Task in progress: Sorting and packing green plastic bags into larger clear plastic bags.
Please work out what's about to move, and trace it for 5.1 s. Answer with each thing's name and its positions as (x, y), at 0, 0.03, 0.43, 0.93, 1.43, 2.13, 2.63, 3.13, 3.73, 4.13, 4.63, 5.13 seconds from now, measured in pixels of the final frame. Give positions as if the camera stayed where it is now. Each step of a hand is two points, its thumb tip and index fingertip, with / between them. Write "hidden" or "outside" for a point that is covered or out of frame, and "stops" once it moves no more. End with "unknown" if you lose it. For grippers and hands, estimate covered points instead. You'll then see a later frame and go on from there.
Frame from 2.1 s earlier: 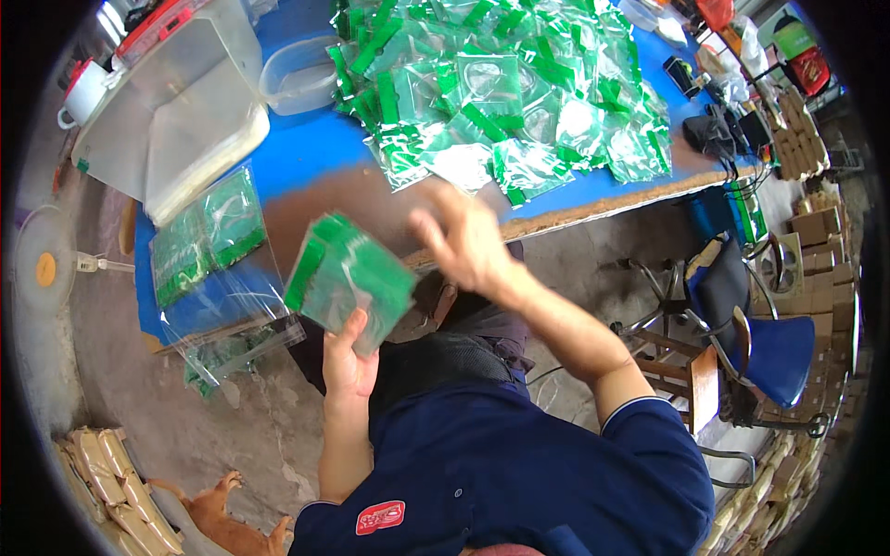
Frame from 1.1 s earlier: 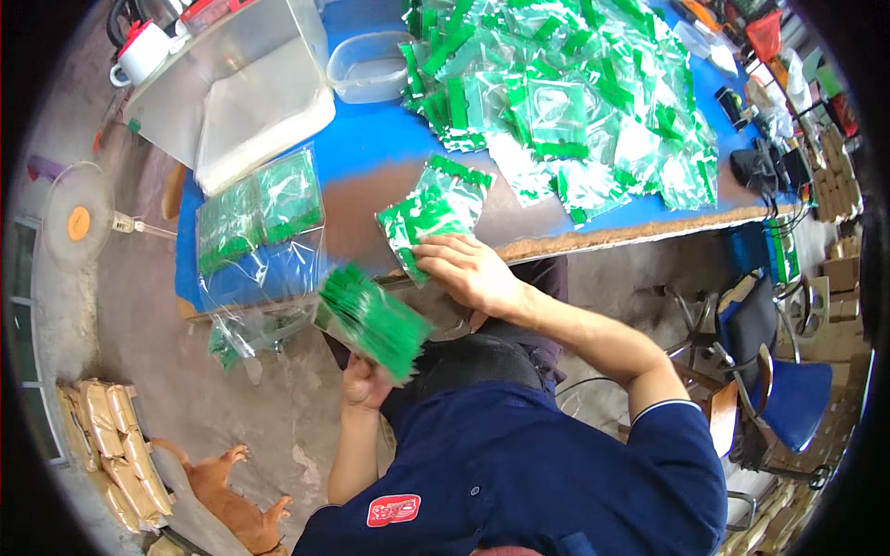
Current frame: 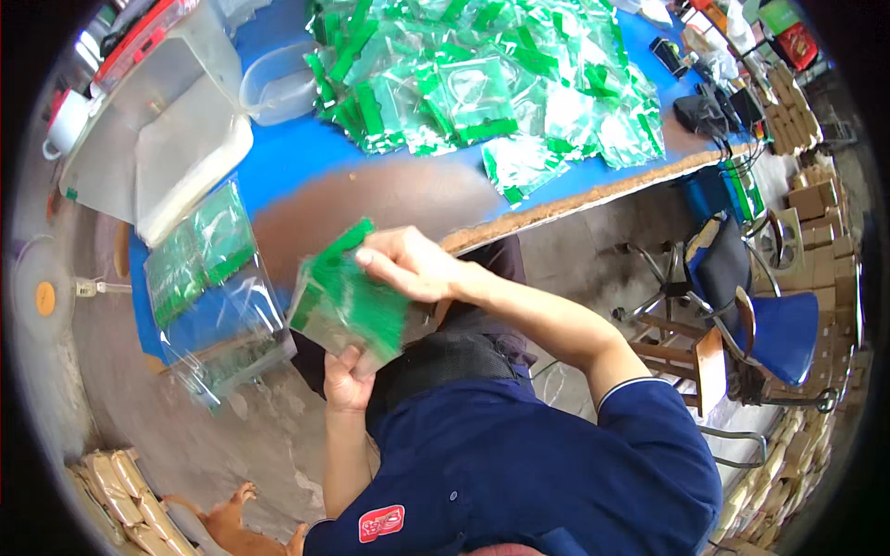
stack of green-topped plastic bags: (348, 299) (351, 298) (338, 315) (324, 323) (338, 307) (319, 225) (346, 199) (344, 228) (370, 296) (348, 214) (365, 178) (377, 247)
large clear bag of green packets: (211, 285) (211, 285) (211, 285) (211, 285) (211, 285) (211, 285) (211, 285) (211, 285) (211, 285) (211, 285) (236, 276) (257, 266)
left hand: (349, 354)/(348, 320) (352, 350)/(350, 317) (342, 367)/(340, 330) (332, 381)/(330, 341) (338, 363)/(342, 321) (343, 284)/(304, 230) (377, 250)/(288, 183) (373, 279)/(337, 220) (346, 343)/(294, 250) (252, 353)/(201, 314) (253, 316)/(251, 306) (292, 234)/(285, 223)
right hand: (377, 242)/(390, 242) (380, 218)/(390, 216) (391, 230)/(399, 212) (297, 210)/(302, 206) (379, 213)/(389, 198) (358, 287)/(336, 146) (374, 250)/(352, 177) (381, 270)/(371, 209) (398, 298)/(381, 240) (369, 253)/(382, 158) (374, 203)/(401, 129) (374, 242)/(354, 226)

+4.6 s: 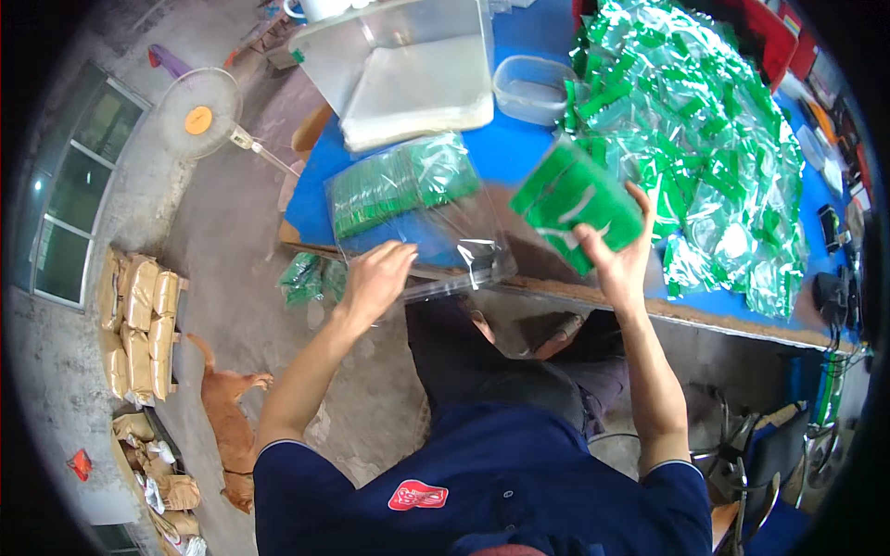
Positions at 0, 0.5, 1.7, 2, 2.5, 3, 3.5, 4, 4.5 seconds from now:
stack of green-topped plastic bags: (577, 206) (561, 264) (437, 230) (431, 240) hidden hidden hidden hidden hidden
large clear bag of green packets: (414, 215) (448, 219) (470, 217) (472, 231) (454, 230) (398, 213) (387, 218) stops
stack of green-topped plastic bags: hidden hidden hidden hidden hidden hidden (555, 261) (512, 288) (519, 290)
left hand: (412, 255)/(414, 246) (496, 213)/(495, 201) (390, 188)/(393, 164) (424, 217)/(424, 168) (443, 237)/(459, 184) (384, 238)/(392, 195) (528, 314)/(543, 314) (514, 305)/(517, 295) (520, 314)/(519, 300)
right hand: (576, 229)/(620, 184) (565, 258)/(548, 238) (470, 203)/(510, 190) (458, 242)/(496, 203) (656, 240)/(698, 191) (583, 226)/(614, 166) (569, 287)/(565, 275) (571, 296)/(578, 286) (589, 281)/(607, 265)

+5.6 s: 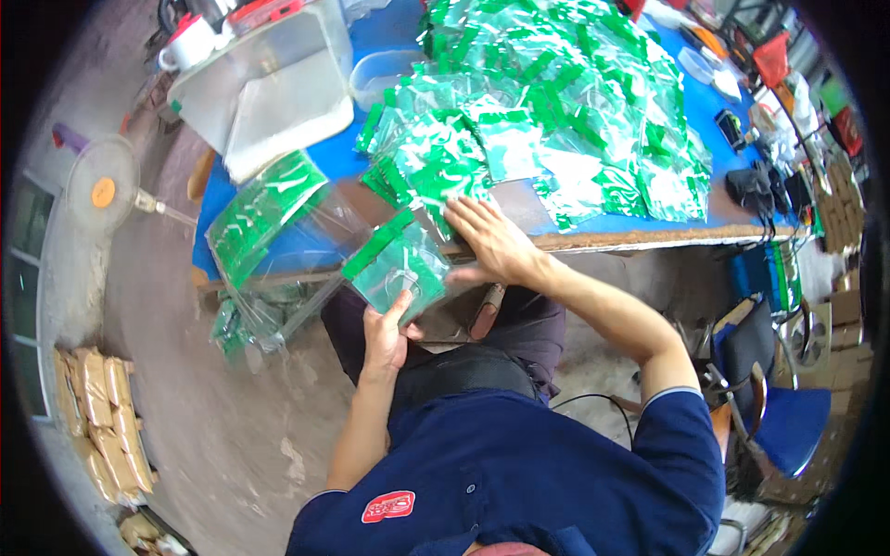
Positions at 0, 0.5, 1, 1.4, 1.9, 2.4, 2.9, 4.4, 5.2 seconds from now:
stack of green-topped plastic bags: (398, 264) (400, 263) (395, 269) (395, 266) (398, 274) (420, 265) (414, 274) (387, 279) (396, 277)
left hand: (405, 288)/(400, 273) (406, 287)/(398, 271) (394, 294)/(405, 279) (403, 289)/(416, 270) (399, 307)/(405, 283) (425, 287)/(424, 272) (413, 291)/(417, 276) (401, 303)/(399, 277) (403, 307)/(403, 281)
right hand: (454, 264)/(450, 207) (512, 202)/(513, 194) (424, 218)/(439, 171) (453, 219)/(441, 242) (446, 233)/(444, 239) (472, 267)/(461, 247) (491, 205)/(489, 191) (437, 238)/(421, 216) (446, 252)/(419, 235)

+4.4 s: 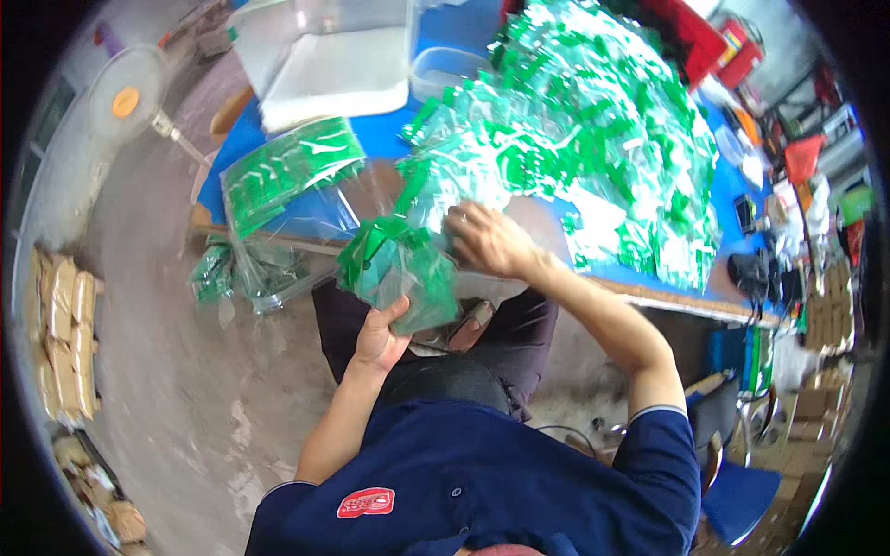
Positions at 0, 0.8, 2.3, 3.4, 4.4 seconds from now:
stack of green-topped plastic bags: (399, 272) (408, 273) (422, 296) (410, 279) (402, 272)
left hand: (408, 300)/(410, 274) (410, 304)/(413, 279) (416, 340)/(426, 300) (410, 311)/(414, 287) (397, 307)/(404, 282)
right hand: (459, 246)/(449, 221) (463, 261)/(441, 238) (527, 260)/(518, 242) (497, 242)/(485, 212) (445, 199)/(450, 168)

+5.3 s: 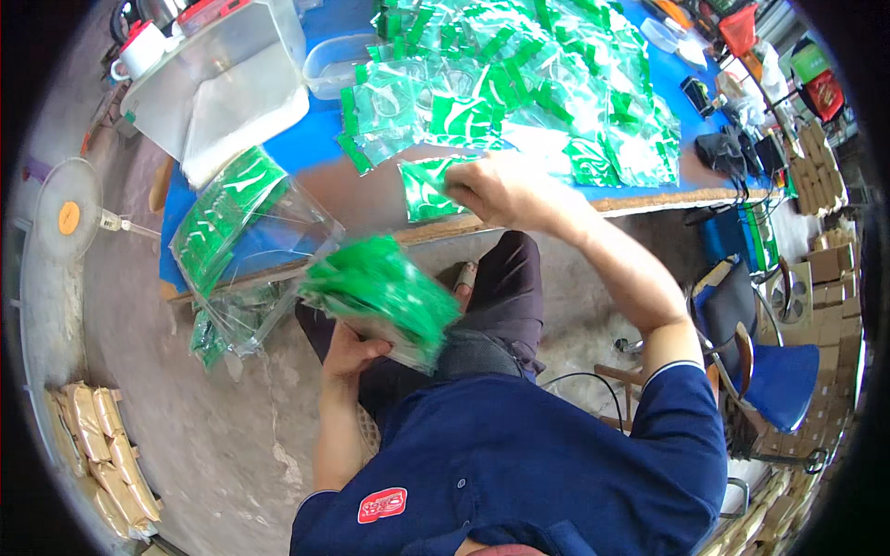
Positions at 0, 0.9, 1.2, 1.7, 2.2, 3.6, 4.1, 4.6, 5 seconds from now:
stack of green-topped plastic bags: (380, 296) (452, 307) (381, 267) (374, 258) (350, 278) (380, 179) (377, 172) (399, 176) (395, 234)
left hand: (381, 342)/(377, 285) (418, 337)/(422, 300) (386, 316)/(385, 278) (372, 298)/(385, 271) (359, 319)/(363, 289) (391, 211)/(327, 147) (395, 213)/(345, 153) (384, 202)/(391, 161) (402, 287)/(399, 247)
right hand: (453, 198)/(452, 189) (450, 271)/(453, 259) (449, 128)/(431, 120) (406, 307)/(395, 280) (393, 231)/(376, 210) (392, 231)/(406, 142) (393, 219)/(398, 136) (423, 219)/(406, 174) (409, 224)/(371, 289)

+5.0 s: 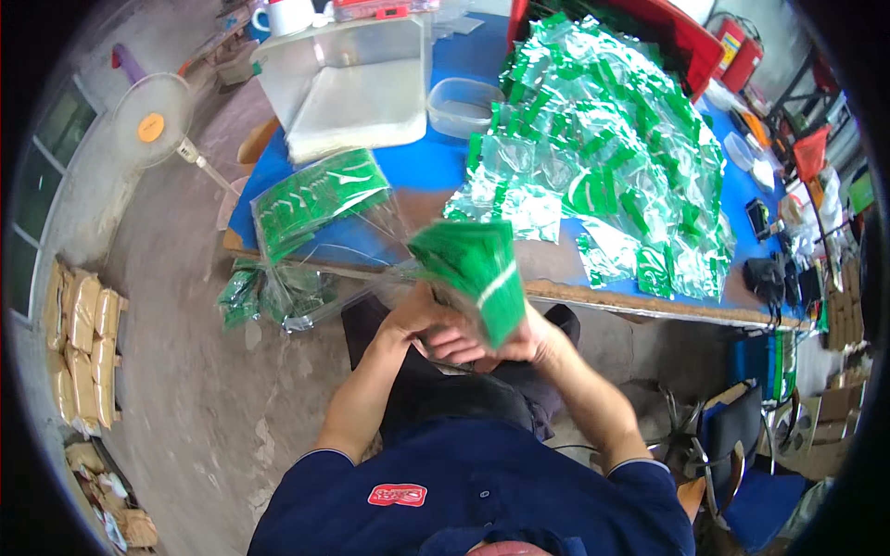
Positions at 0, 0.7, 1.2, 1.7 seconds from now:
stack of green-topped plastic bags: (473, 275) (481, 315) (465, 284) (499, 348)
left hand: (464, 322)/(470, 287) (390, 272)/(436, 250) (481, 325)/(468, 289) (469, 345)/(488, 336)
right hand: (490, 271)/(436, 315) (491, 327)/(516, 261) (472, 311)/(521, 249) (497, 312)/(478, 311)

